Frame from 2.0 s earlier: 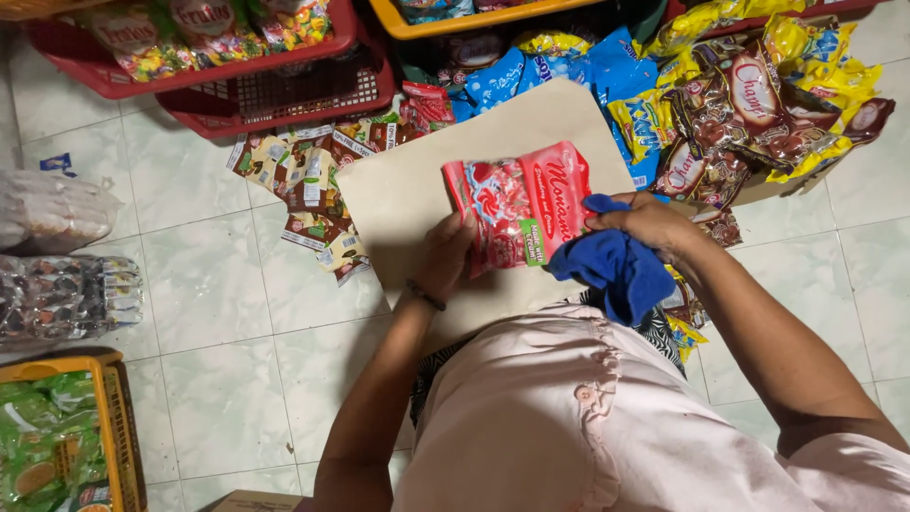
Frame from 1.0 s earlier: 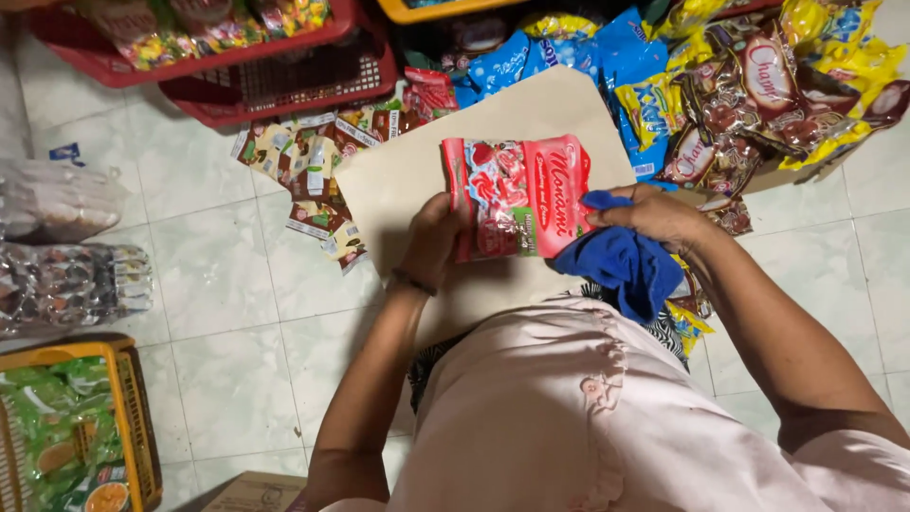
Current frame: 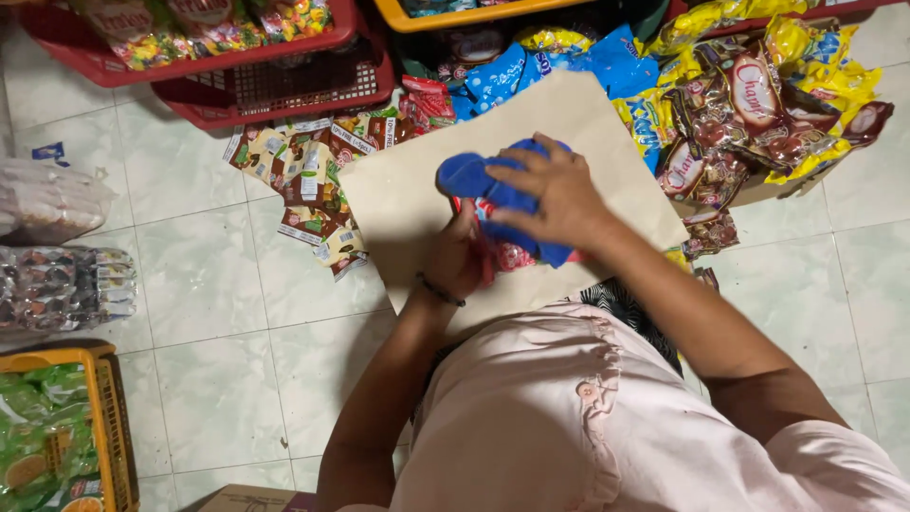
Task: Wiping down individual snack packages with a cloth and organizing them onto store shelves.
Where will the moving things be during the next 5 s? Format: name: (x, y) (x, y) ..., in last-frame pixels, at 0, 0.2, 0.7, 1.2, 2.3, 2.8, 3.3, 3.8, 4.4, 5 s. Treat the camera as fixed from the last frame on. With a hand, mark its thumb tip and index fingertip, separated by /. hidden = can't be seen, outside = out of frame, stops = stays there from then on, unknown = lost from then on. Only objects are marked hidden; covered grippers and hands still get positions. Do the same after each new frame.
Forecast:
red Monami candy bag: (509, 245) (496, 218) (505, 221) (498, 217) (519, 221) (519, 221) (524, 221) (515, 221) (525, 216) (506, 224)
blue cloth: (509, 192) (520, 208) (528, 170) (520, 166) (582, 198) (590, 199) (625, 286) (589, 236) (574, 158) (529, 177)
left hand: (464, 187)/(500, 194) (453, 199)/(490, 206) (491, 212)/(495, 196) (503, 216)/(478, 189) (523, 245)/(491, 194) (527, 243)/(484, 200) (524, 243)/(481, 198) (522, 249)/(491, 199) (509, 233)/(483, 196) (466, 198)/(489, 180)
right hand: (499, 210)/(494, 172) (508, 248)/(497, 213) (538, 190)/(523, 155) (529, 186)/(522, 146) (590, 197)/(556, 166) (597, 206)/(565, 181) (636, 292)/(596, 273) (615, 258)/(589, 210) (585, 152)/(557, 134) (540, 196)/(519, 157)

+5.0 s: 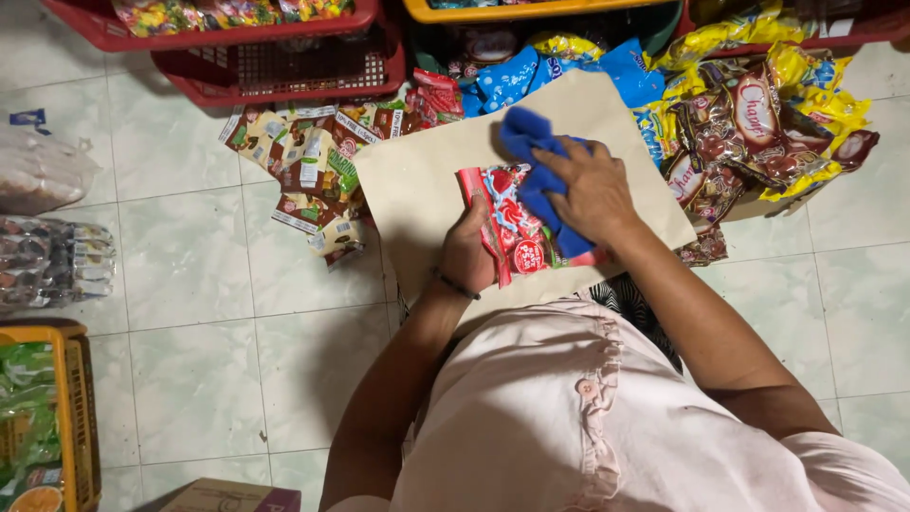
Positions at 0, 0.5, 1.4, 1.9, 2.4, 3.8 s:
red Monami candy bag: (518, 222) (579, 206) (537, 223) (540, 226) (539, 194) (539, 206)
blue cloth: (543, 178) (495, 206) (613, 209) (672, 190) (540, 186) (621, 250)
left hand: (481, 193)/(503, 178) (442, 200)/(498, 181) (465, 112)/(509, 167) (514, 189)/(517, 167) (528, 177)/(530, 168) (529, 196)/(499, 174)
right hand: (552, 197)/(534, 158) (500, 237)/(478, 192) (606, 241)/(601, 204) (664, 183)/(666, 150) (569, 218)/(548, 163) (619, 271)/(608, 242)

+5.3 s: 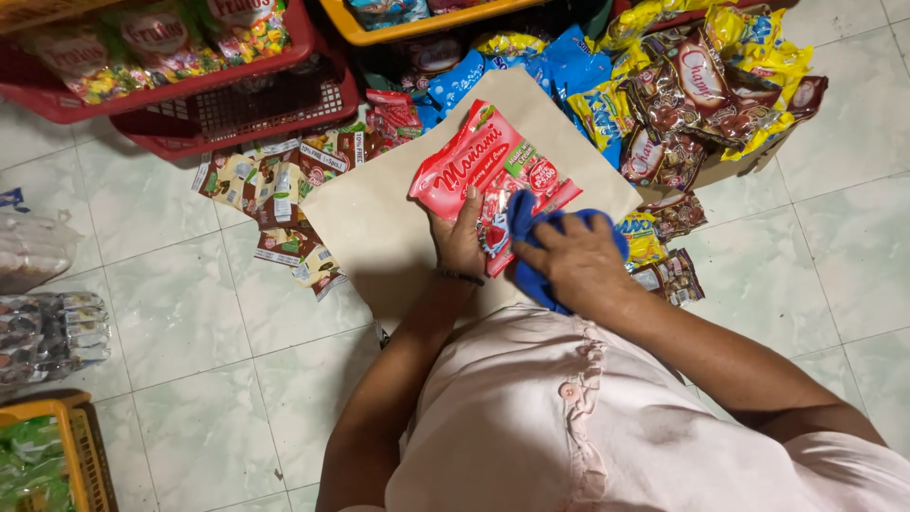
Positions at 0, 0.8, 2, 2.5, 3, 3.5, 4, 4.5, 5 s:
red Monami candy bag: (492, 182) (485, 180) (482, 178) (479, 172) (488, 168) (488, 161) (504, 203) (496, 183) (516, 179)
blue cloth: (552, 253) (586, 215) (576, 225) (579, 190) (563, 234) (537, 247) (548, 181) (536, 203) (507, 192)
left hand: (478, 188)/(440, 171) (500, 195)/(446, 167) (487, 192)/(449, 167) (486, 188)/(451, 164) (455, 172)/(443, 155) (445, 171)/(442, 158) (466, 183)/(473, 167) (431, 175)/(448, 152) (431, 178)/(445, 150)
right hand: (551, 261)/(519, 246) (588, 229)/(554, 202) (581, 233)/(542, 211) (602, 217)/(559, 172) (554, 239)/(532, 221) (542, 258)/(502, 248) (583, 187)/(539, 152) (527, 207)/(514, 179) (504, 200)/(482, 167)

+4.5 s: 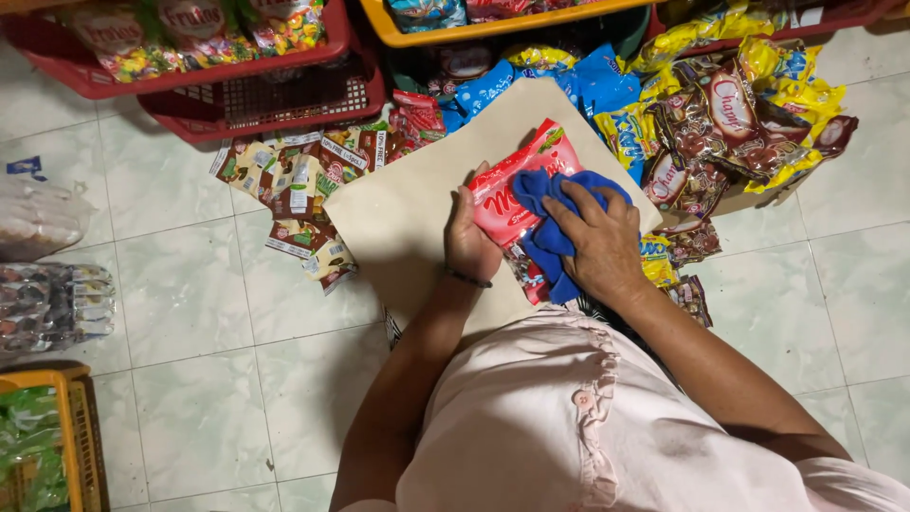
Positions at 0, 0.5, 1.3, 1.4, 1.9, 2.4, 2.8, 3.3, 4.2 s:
red Monami candy bag: (520, 199) (540, 197) (552, 183) (546, 177) (526, 205) (519, 217) (511, 216) (505, 199) (511, 191)
blue cloth: (560, 225) (530, 209) (508, 244) (518, 238) (587, 207) (552, 150) (533, 169) (543, 159) (550, 215)
left hand: (457, 185)/(476, 163) (456, 187)/(472, 161) (448, 193)/(458, 165) (448, 192)/(459, 164) (493, 200)/(492, 178) (453, 185)/(483, 166) (455, 183)/(485, 161) (473, 190)/(477, 164) (469, 181)/(453, 176)
right hand: (552, 227)/(541, 198) (526, 216)/(508, 182) (492, 266)/(472, 227) (500, 262)/(487, 220) (586, 220)/(588, 177) (557, 181)/(560, 124) (526, 219)/(531, 145) (526, 198)/(539, 144) (547, 261)/(544, 195)

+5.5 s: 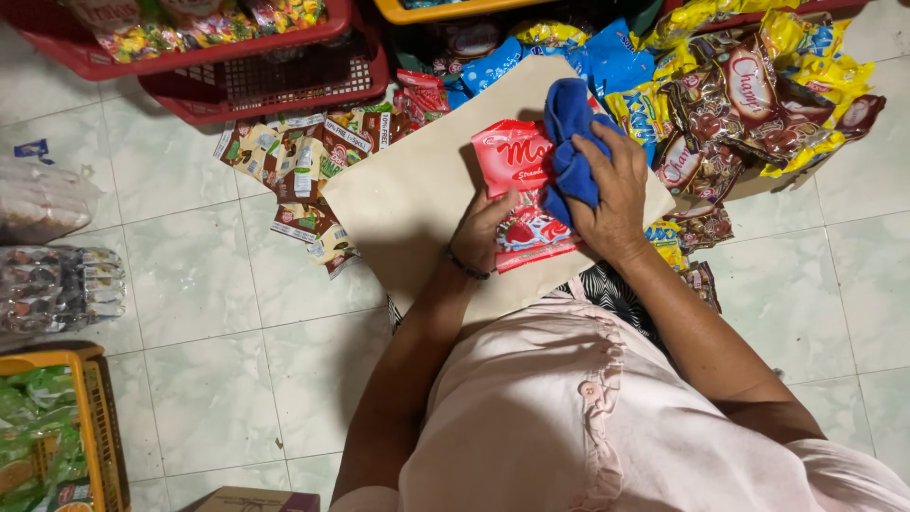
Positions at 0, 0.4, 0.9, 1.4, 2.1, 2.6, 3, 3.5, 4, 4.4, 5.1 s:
red Monami candy bag: (526, 193) (523, 185) (509, 181) (507, 193) (549, 206) (554, 198) (520, 219) (517, 216) (526, 205) (506, 198) (527, 166)
blue cloth: (574, 145) (526, 186) (545, 171) (566, 161) (654, 161) (479, 234) (501, 165) (562, 181) (619, 225) (527, 139) (500, 205)
left hand: (519, 202)/(517, 177) (444, 162)/(480, 153) (471, 163)/(508, 172) (473, 190)/(494, 171) (515, 210)/(504, 181) (468, 169)/(504, 166) (453, 171)/(489, 178) (455, 186)/(483, 176) (487, 187)/(501, 181) (445, 172)/(490, 154) (446, 169)/(484, 158)
right hand: (561, 177)/(574, 135) (517, 222)/(498, 181) (543, 204)/(525, 162) (564, 185)/(559, 145) (658, 141)/(651, 138) (495, 276)/(462, 235) (511, 193)/(500, 153) (554, 210)/(554, 170) (629, 236)/(611, 210) (531, 160)/(526, 126) (488, 255)/(472, 215)

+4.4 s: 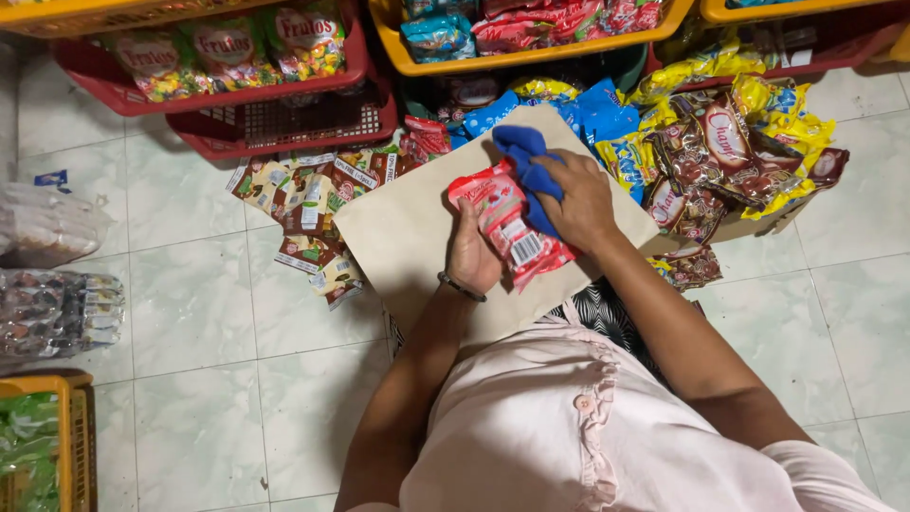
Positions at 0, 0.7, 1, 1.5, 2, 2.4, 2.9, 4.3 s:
red Monami candy bag: (512, 225) (532, 195) (523, 206) (533, 219) (525, 232) (546, 225) (531, 231) (546, 245)
blue cloth: (532, 171) (507, 229) (556, 245) (657, 164) (565, 167) (498, 201) (552, 174) (585, 173)
left hand: (456, 200)/(498, 185) (457, 196)/(493, 187) (457, 200)/(489, 185) (463, 209)/(491, 194) (470, 194)/(495, 193) (466, 196)/(492, 194) (462, 194)/(493, 184) (481, 195)/(488, 195)
right hand: (536, 189)/(531, 159) (495, 275)/(481, 238) (562, 285)/(544, 252) (647, 185)/(669, 135) (563, 190)/(566, 137) (501, 227)/(486, 195) (556, 178)/(551, 164) (587, 182)/(585, 164)

